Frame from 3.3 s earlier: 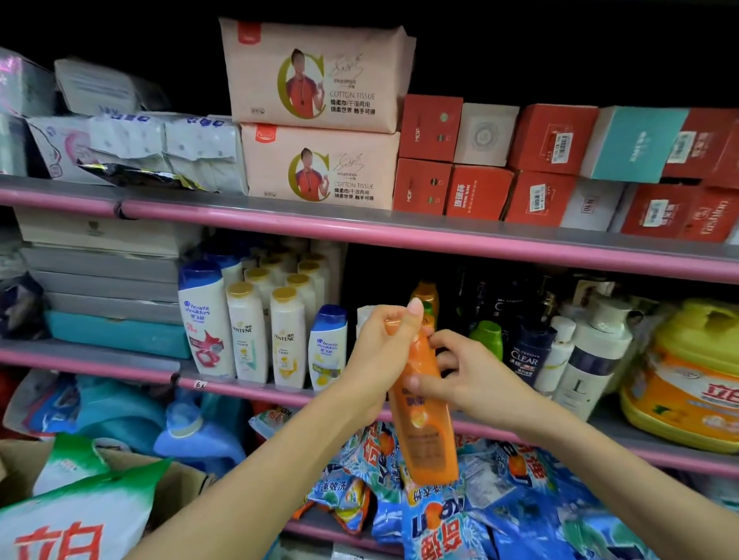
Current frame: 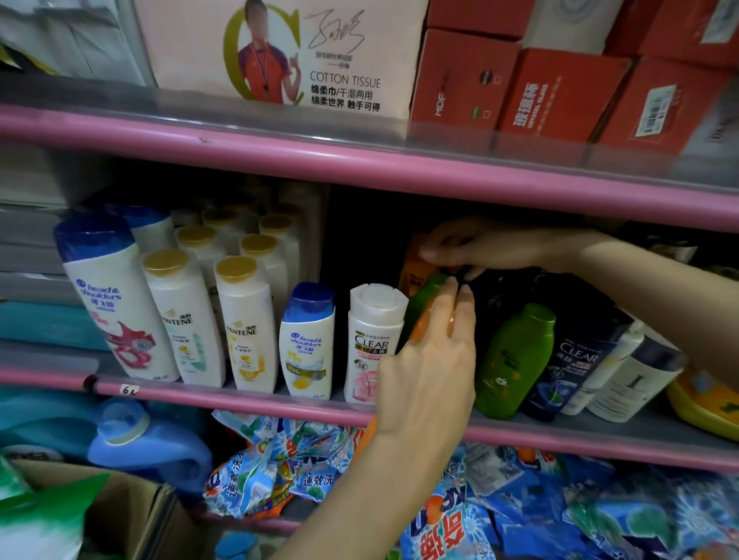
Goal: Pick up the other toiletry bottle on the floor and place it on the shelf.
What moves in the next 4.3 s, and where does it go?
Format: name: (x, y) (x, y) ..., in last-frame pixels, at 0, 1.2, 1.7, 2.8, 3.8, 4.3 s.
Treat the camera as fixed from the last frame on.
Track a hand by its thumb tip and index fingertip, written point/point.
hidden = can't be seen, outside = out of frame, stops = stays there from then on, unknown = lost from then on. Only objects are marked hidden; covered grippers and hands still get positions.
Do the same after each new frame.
orange shampoo bottle: (368, 436) (359, 452) (447, 480) (419, 499) (444, 330) (442, 327)
orange shampoo bottle: (423, 326) hidden (431, 340) (420, 306) hidden hidden
orange shampoo bottle: (416, 268) hidden (434, 242) (434, 242) hidden hidden
green shampoo bottle: (421, 303) (422, 278) (427, 278) (427, 278) hidden hidden
left hand: (457, 369)/(462, 305) (442, 368)/(455, 295) (444, 361)/(437, 358) (435, 404)/(431, 398) (441, 312)/(442, 268) (439, 310)/(437, 267)
right hand: (420, 255)/(417, 257) (444, 255)/(428, 230) (419, 353)/(441, 337) (409, 348)/(430, 322) (403, 368)/(419, 339) (404, 369)/(427, 349)

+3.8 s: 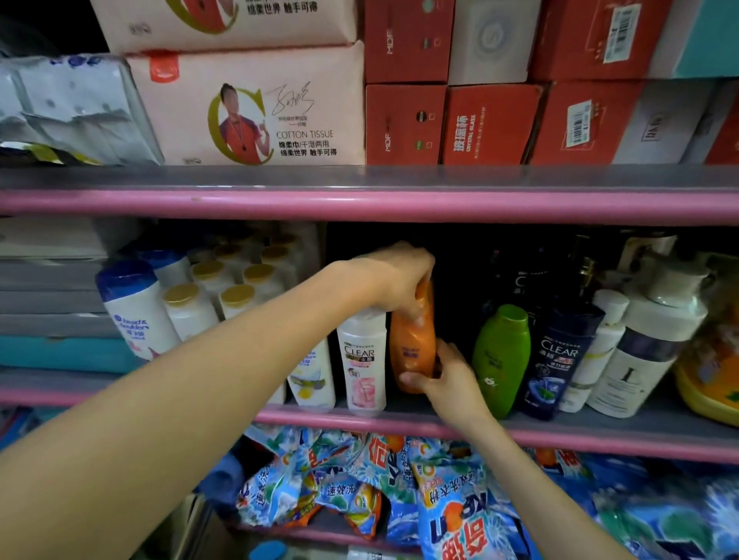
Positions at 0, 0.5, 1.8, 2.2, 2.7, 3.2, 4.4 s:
orange shampoo bottle: (412, 335) (415, 333) (416, 331) (418, 339) (401, 384) stops
green shampoo bottle: (501, 361) (501, 361) (501, 361) (501, 361) (494, 358) (440, 362) (423, 351)
left hand: (423, 319)/(423, 278) (424, 317)/(420, 278) (423, 314)/(418, 271) (425, 314)/(420, 268) (506, 346)/(509, 299) (469, 342)/(451, 292) (399, 450)/(398, 451)
right hand: (398, 374)/(414, 347) (401, 376)/(423, 355) (404, 368)/(423, 345) (423, 383)/(437, 351) (484, 398)/(504, 380) (437, 395)/(441, 375) (408, 460)/(402, 455)

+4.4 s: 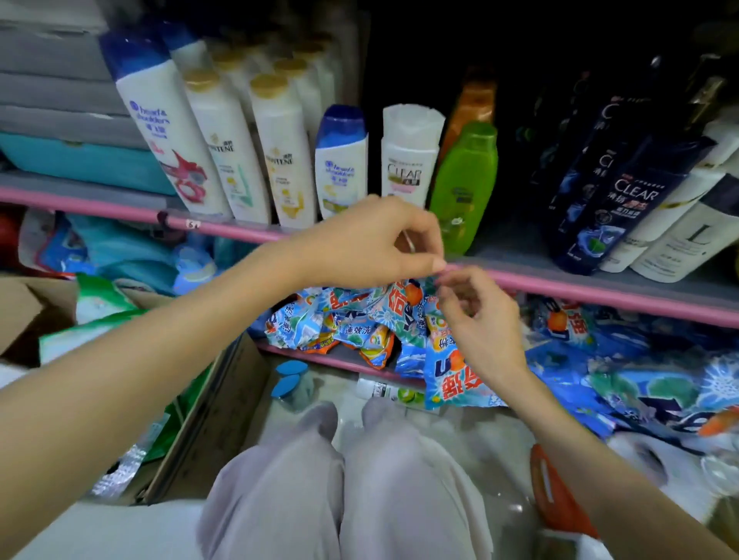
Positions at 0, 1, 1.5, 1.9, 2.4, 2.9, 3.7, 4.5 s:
teal L'Oreal bottle: (292, 394) (292, 394) (291, 391) (284, 369) (452, 233) (586, 184) (541, 197) (514, 185)
white Clear bottle with lime label: (391, 394) (391, 394) (391, 394) (438, 373) (548, 323) (659, 293) (634, 288) (509, 166)
left hand: (443, 263)/(440, 265) (290, 390)/(281, 372) (290, 396)/(287, 377) (289, 374)/(280, 360) (473, 208)/(465, 150) (633, 145)/(626, 90) (571, 157)/(559, 110) (394, 276)/(395, 210)

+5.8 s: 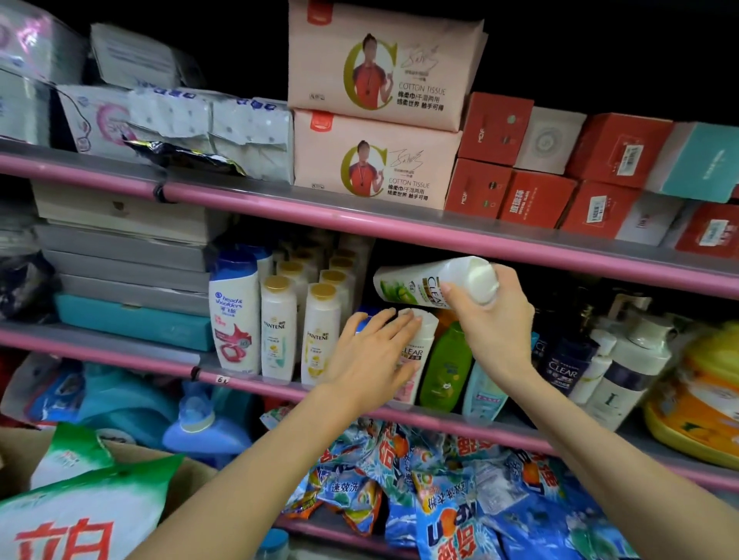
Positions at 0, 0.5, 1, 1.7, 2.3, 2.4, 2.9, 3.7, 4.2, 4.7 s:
teal L'Oreal bottle: (274, 546) (274, 546) (274, 546) (274, 546) (274, 546) (274, 546) (270, 543) (298, 511) (470, 392) (591, 294)
white Clear bottle with lime label: (434, 283) (403, 283) (416, 300) stops
left hand: (419, 354)/(419, 307) (413, 354)/(417, 309) (409, 358)/(415, 316) (405, 349)/(415, 314) (332, 385)/(344, 383) (309, 424)/(317, 422) (255, 543)/(250, 520) (300, 498)/(292, 491) (484, 407)/(478, 358) (530, 355)/(532, 310)
right hand: (446, 281)/(470, 271) (391, 278)/(396, 254) (401, 288)/(411, 263) (404, 292)/(410, 261) (333, 344)/(329, 332) (298, 406)/(295, 401) (277, 531)/(272, 511) (288, 498)/(299, 486) (477, 388)/(475, 340) (629, 320)/(645, 277)

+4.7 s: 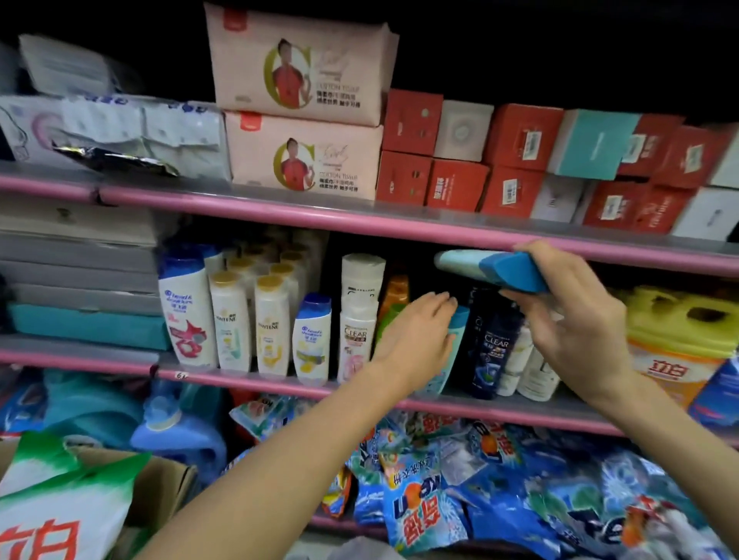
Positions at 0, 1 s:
teal L'Oreal bottle: (491, 267) (435, 296)
left hand: (453, 327)/(455, 287) (433, 358)/(450, 313)
right hand: (514, 285)/(526, 247) (432, 290)/(438, 264)

